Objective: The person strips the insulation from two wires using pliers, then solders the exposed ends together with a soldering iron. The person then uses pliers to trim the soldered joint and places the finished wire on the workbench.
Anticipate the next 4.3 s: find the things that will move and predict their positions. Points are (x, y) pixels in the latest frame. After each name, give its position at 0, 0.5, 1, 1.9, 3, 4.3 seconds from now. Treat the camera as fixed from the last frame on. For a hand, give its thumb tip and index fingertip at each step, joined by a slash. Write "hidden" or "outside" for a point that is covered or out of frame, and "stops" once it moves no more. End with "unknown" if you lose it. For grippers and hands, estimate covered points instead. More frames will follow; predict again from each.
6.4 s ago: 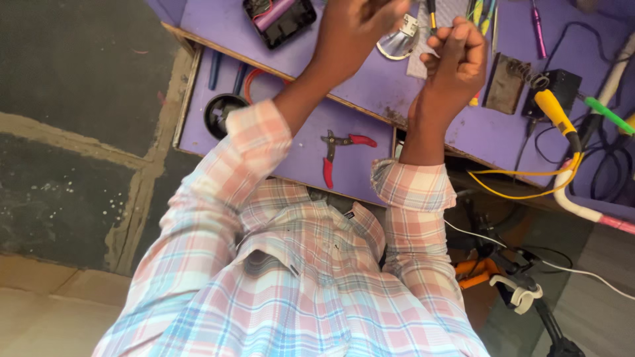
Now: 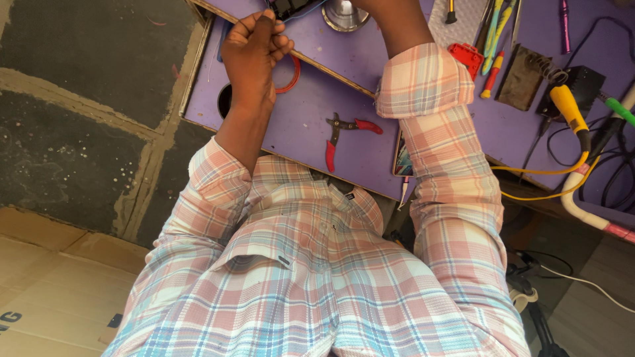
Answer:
silver lamp reflector with thin wires: (344, 13) (343, 16) (342, 11) (343, 131) (330, 63) (322, 63)
left hand: (267, 13)/(272, 18) (266, 15)/(272, 19) (297, 21)/(298, 15) (363, 88)/(360, 82) (257, 16)/(265, 22) (252, 7)/(263, 22)

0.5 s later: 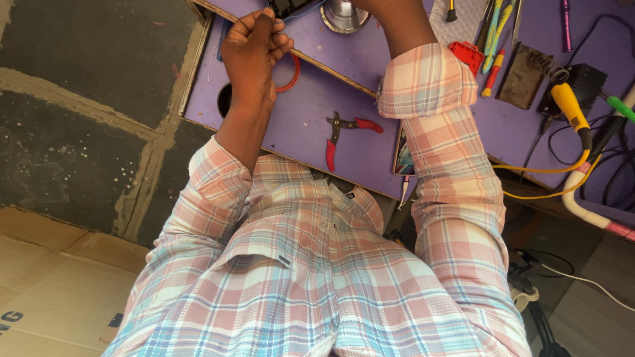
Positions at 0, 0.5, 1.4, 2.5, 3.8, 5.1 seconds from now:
silver lamp reflector with thin wires: (343, 14) (342, 8) (343, 130) (330, 62) (322, 61) (324, 57)
left hand: (266, 13)/(272, 16) (297, 19)/(298, 13) (363, 87)/(360, 81) (256, 14)/(265, 20) (252, 5)/(263, 20) (254, 3)/(263, 19)

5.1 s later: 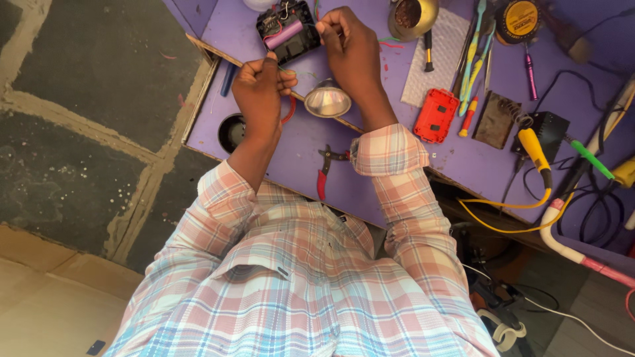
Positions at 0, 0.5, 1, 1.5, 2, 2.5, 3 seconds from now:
silver lamp reflector with thin wires: (327, 100) (327, 101) (328, 103) (328, 100) (329, 103) (342, 92) (368, 65)
left hand: (270, 55)/(277, 68) (271, 57)/(276, 68) (273, 55)/(279, 68) (273, 52)/(278, 64) (275, 55)/(280, 65) (298, 54)/(299, 56) (346, 69)/(344, 67)
right hand: (319, 21)/(324, 24) (319, 24)/(324, 24) (319, 23)/(324, 24) (323, 22)/(327, 23) (322, 24)/(327, 28) (385, 27)/(379, 35) (412, 86)/(414, 81)

